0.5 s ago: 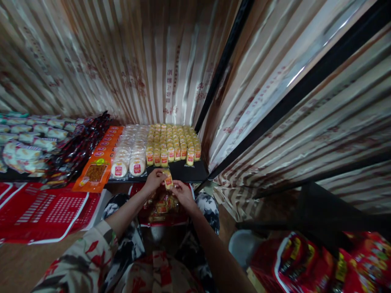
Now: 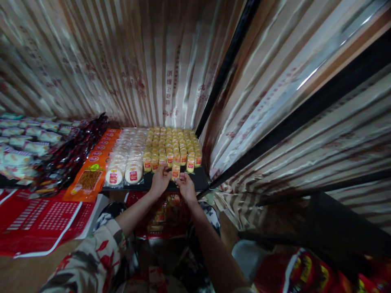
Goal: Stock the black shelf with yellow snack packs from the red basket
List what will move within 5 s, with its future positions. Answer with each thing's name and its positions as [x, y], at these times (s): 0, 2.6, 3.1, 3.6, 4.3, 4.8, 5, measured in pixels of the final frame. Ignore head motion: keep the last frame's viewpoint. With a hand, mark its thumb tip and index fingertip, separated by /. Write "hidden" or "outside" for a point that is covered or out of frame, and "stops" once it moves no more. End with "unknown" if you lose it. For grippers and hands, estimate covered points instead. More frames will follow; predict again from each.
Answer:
yellow snack pack: [176, 171] [171, 163] stops
yellow snack pack: hidden hidden hidden [152, 212] [162, 200] [177, 178] [180, 171]

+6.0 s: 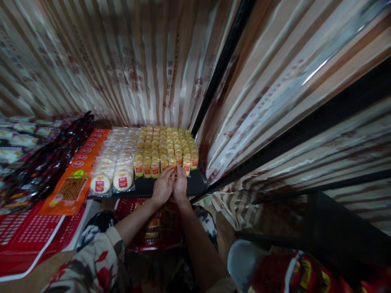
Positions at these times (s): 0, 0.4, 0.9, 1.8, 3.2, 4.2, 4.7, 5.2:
left hand: [170, 178]/[176, 170] [169, 179]/[175, 169] [169, 180]/[174, 169] [171, 190]/[179, 181] [193, 178]/[196, 172] unknown
right hand: [174, 174]/[176, 163] [183, 172]/[193, 165] [192, 171]/[199, 165] [194, 171]/[199, 167] [193, 179]/[193, 170] unknown

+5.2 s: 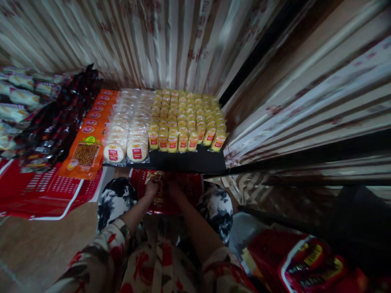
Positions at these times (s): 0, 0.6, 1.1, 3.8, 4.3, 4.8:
yellow snack pack: hidden [173, 178] [203, 152] [200, 140] stops
left hand: [160, 182]/[160, 176] [167, 181]/[169, 173] [195, 165]/[202, 155] unknown
right hand: [163, 186]/[162, 185] [176, 189]/[174, 184] [204, 158]/[205, 153] [167, 186]/[172, 182] unknown

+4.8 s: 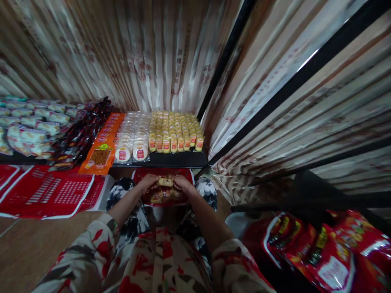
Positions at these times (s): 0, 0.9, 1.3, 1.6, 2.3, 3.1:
yellow snack pack: [166, 182] [175, 170] [179, 166] [186, 162] [197, 146] [196, 142]
left hand: [163, 176]/[159, 183] [169, 176]/[171, 173] [170, 170]/[176, 169] [179, 161]/[186, 159] [190, 150]/[196, 144] [190, 153]/[195, 146]

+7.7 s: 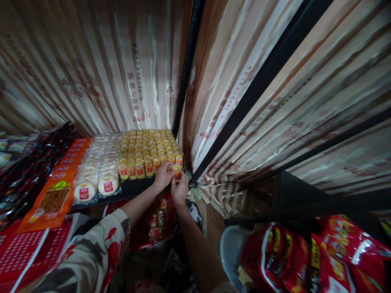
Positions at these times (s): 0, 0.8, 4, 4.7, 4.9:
yellow snack pack: [177, 172] [180, 164] stops
yellow snack pack: hidden hidden [139, 208] [131, 214] [131, 213]
left hand: [174, 172]/[174, 165] [178, 164]/[180, 158] [139, 219]/[137, 213] [123, 216]/[129, 213] [124, 214]/[132, 214]
right hand: [176, 178]/[179, 171] [178, 176]/[184, 165] [142, 211]/[141, 207] [144, 214]/[136, 206] [141, 213]/[136, 206]

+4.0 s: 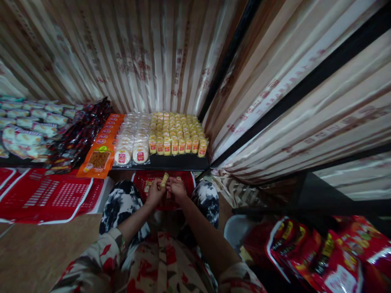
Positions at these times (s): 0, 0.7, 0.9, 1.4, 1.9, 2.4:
yellow snack pack: [164, 180] [161, 181] [161, 180] [167, 172] [188, 158] [198, 149]
left hand: [165, 187]/[163, 183] [155, 181]/[160, 180] [155, 180]/[161, 182] [160, 166]/[166, 174] [189, 153]/[186, 153] [197, 148]/[198, 144]
right hand: [166, 182]/[165, 180] [171, 183]/[165, 175] [170, 181]/[166, 175] [175, 172]/[172, 172] [192, 161]/[190, 159] [198, 162]/[197, 154]

